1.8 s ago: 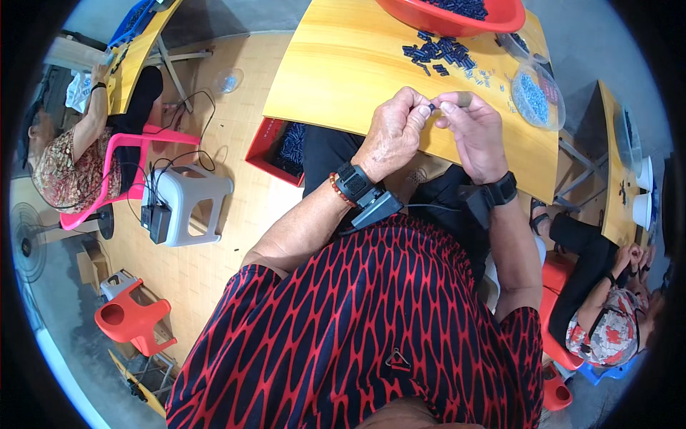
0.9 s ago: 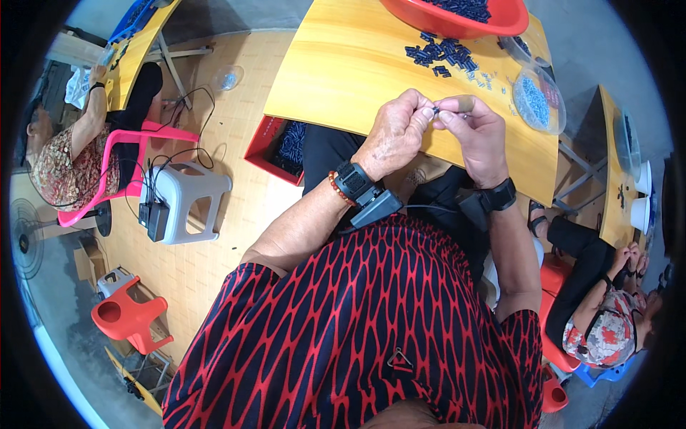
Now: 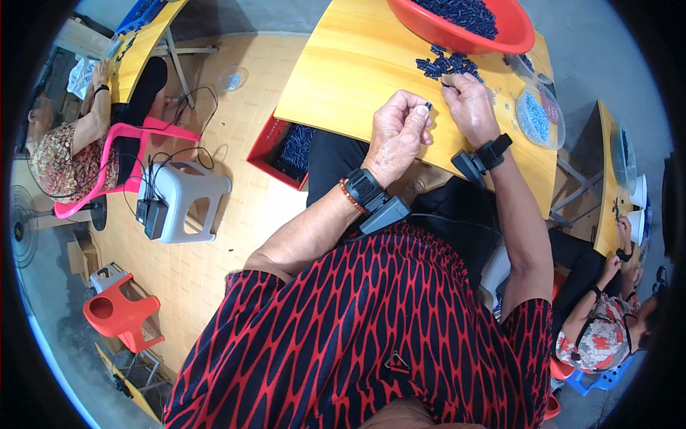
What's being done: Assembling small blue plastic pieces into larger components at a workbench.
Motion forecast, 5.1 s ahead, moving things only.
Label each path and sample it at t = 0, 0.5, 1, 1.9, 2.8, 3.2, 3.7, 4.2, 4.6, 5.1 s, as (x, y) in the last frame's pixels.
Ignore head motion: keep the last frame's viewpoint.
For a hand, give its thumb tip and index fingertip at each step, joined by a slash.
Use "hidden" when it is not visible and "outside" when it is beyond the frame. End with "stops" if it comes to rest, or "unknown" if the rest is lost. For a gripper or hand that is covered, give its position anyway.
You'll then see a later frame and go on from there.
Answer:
dark blue plastic sleeve: (429, 105) (428, 106) (434, 110) (434, 113) (434, 112) (435, 114) (436, 118) stops
dark blue plastic piece: hidden (448, 89) (444, 107) (439, 106) (436, 106) (437, 109) (438, 111) stops
left hand: (426, 108)/(428, 111) (428, 107)/(429, 112) (430, 110)/(433, 119) (432, 112)/(430, 123) (431, 110)/(432, 119) (433, 112)/(432, 121) (432, 117)/(429, 123) (433, 112)/(436, 121) (436, 120)/(439, 130) (435, 118)/(439, 129)
right hand: (450, 89)/(448, 82) (452, 97)/(450, 92) (454, 109)/(447, 99) (445, 109)/(440, 99) (441, 107)/(439, 99) (442, 112)/(438, 105) (443, 122)/(435, 114) (430, 134)/(435, 110) (434, 132)/(438, 111) (436, 132)/(435, 116)

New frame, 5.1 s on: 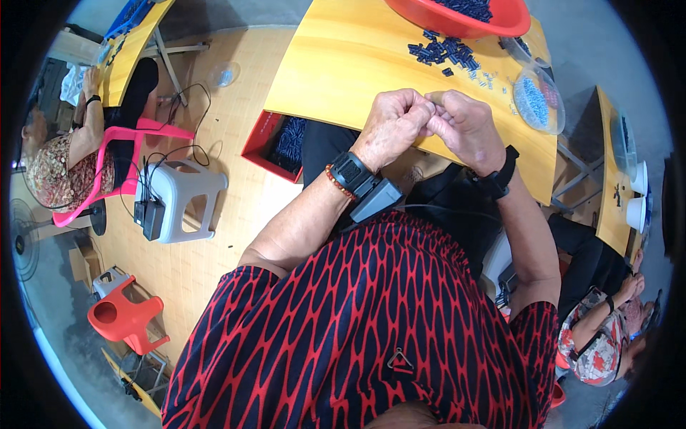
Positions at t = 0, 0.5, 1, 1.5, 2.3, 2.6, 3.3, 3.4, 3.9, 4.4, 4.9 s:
dark blue plastic sleeve: (436, 107) (437, 106) (437, 106) (437, 107) (435, 105) (437, 105) (434, 107) (434, 108) (435, 105) (436, 109) (346, 76)
right hand: (430, 120)/(430, 105) (431, 123)/(430, 103) (437, 122)/(436, 101) (448, 102)/(441, 100) (429, 124)/(436, 100) (428, 121)/(434, 105) (443, 101)/(441, 103) (443, 102)/(440, 105) (442, 108)/(444, 99) (427, 124)/(437, 112) (426, 131)/(439, 128)

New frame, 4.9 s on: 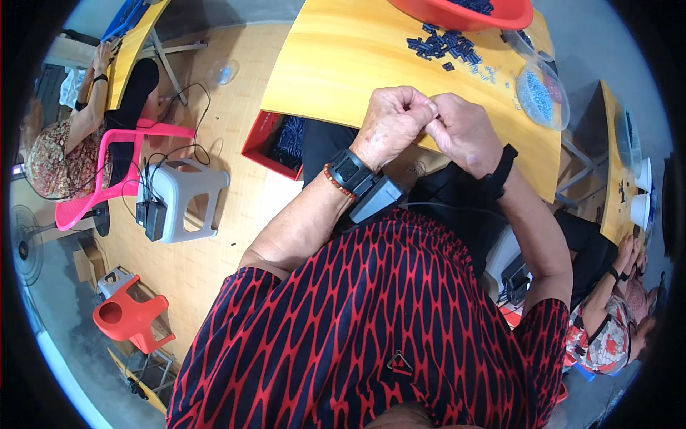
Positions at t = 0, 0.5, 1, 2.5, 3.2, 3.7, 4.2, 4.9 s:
dark blue plastic sleeve: (343, 66) (242, 53) hidden hidden hidden hidden hidden hidden
dark blue plastic sleeve: (448, 68) (450, 64) (453, 61) (436, 94) (438, 97) (437, 95) (437, 96) (442, 99)
left hand: (433, 109)/(434, 114) (251, 54)/(246, 59) (264, 109)/(266, 112) (433, 98)/(436, 93) (435, 100)/(437, 96) (436, 99)/(437, 94) (435, 100)/(436, 95) (440, 103)/(440, 98)
right hand: (427, 122)/(440, 118) (450, 66)/(458, 62) (453, 68)/(460, 62) (493, 89)/(495, 80) (495, 91)/(494, 89) (500, 90)/(498, 86) (494, 86)/(495, 83) (456, 97)/(451, 88)

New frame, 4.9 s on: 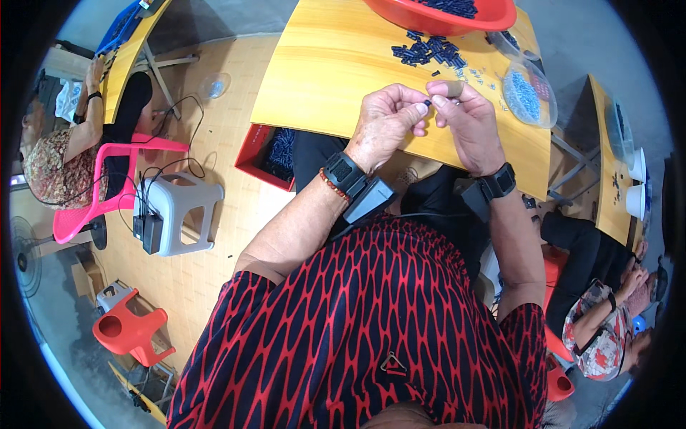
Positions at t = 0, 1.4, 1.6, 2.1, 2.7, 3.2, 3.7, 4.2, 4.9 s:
dark blue plastic piece: (435, 73) (435, 73) (435, 73) (435, 73) (435, 84) (434, 95) (428, 95) (428, 97) (423, 99)
right hand: (441, 100)/(435, 91) (437, 108)/(435, 99) (432, 112)/(430, 102) (449, 76)/(444, 66) (447, 86)/(445, 92) (445, 95)/(437, 89) (438, 96)/(431, 91) (436, 97)/(432, 93) (431, 100)/(430, 96)

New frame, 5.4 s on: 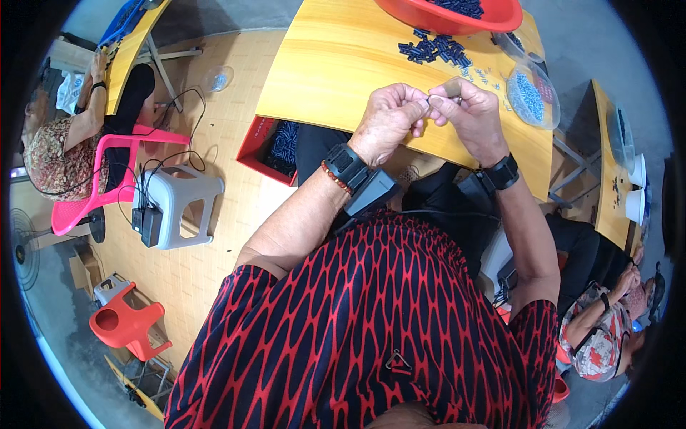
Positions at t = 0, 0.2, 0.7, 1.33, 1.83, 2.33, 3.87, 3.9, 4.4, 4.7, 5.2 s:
dark blue plastic sleeve: hidden hidden hidden hidden hidden (439, 65) (445, 114) (445, 113) (452, 102) (438, 105) (431, 97)
left hand: (427, 102)/(428, 105) (427, 100)/(429, 104) (429, 98)/(432, 104) (428, 105)/(429, 112) (392, 69)/(392, 72) (246, 105)/(248, 106) (403, 67)/(399, 64) (406, 67)/(401, 64) (422, 91)/(423, 84) (435, 113)/(433, 105) (425, 96)/(427, 91)
right hand: (435, 102)/(433, 95) (442, 100)/(439, 87) (431, 110)/(430, 87) (426, 119)/(433, 112) (435, 97)/(436, 84) (443, 68)/(439, 62) (452, 118)/(450, 112) (451, 118)/(450, 111) (456, 106)/(460, 96) (445, 110)/(449, 92) (440, 105)/(442, 88)

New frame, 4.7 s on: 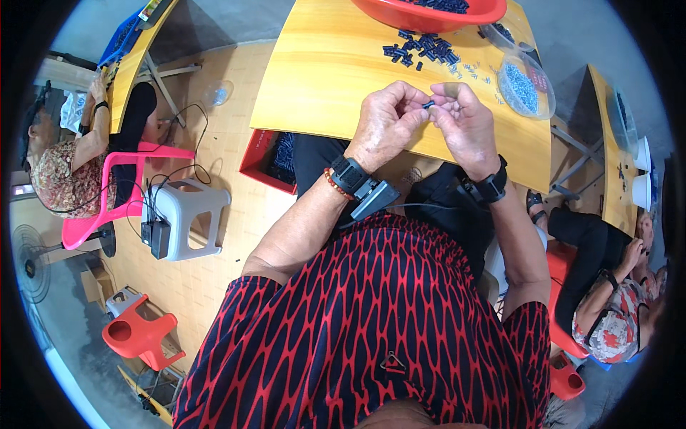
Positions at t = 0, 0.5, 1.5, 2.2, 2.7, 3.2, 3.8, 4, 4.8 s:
dark blue plastic sleeve: (428, 104) (419, 97) hidden (408, 87) (412, 88) (409, 86) (413, 89) stops
left hand: (425, 113)/(423, 105) (413, 96)/(415, 91) (398, 82)/(400, 82) (408, 89)/(405, 85) (412, 91)/(410, 89) (409, 89)/(408, 87) (411, 91)/(412, 89) stops
right hand: (435, 109)/(437, 91) (428, 104)/(430, 87) (474, 82)/(471, 73) (468, 87)/(467, 85) (469, 83)/(473, 84) (474, 84)/(473, 83) (428, 83)/(424, 78) stops

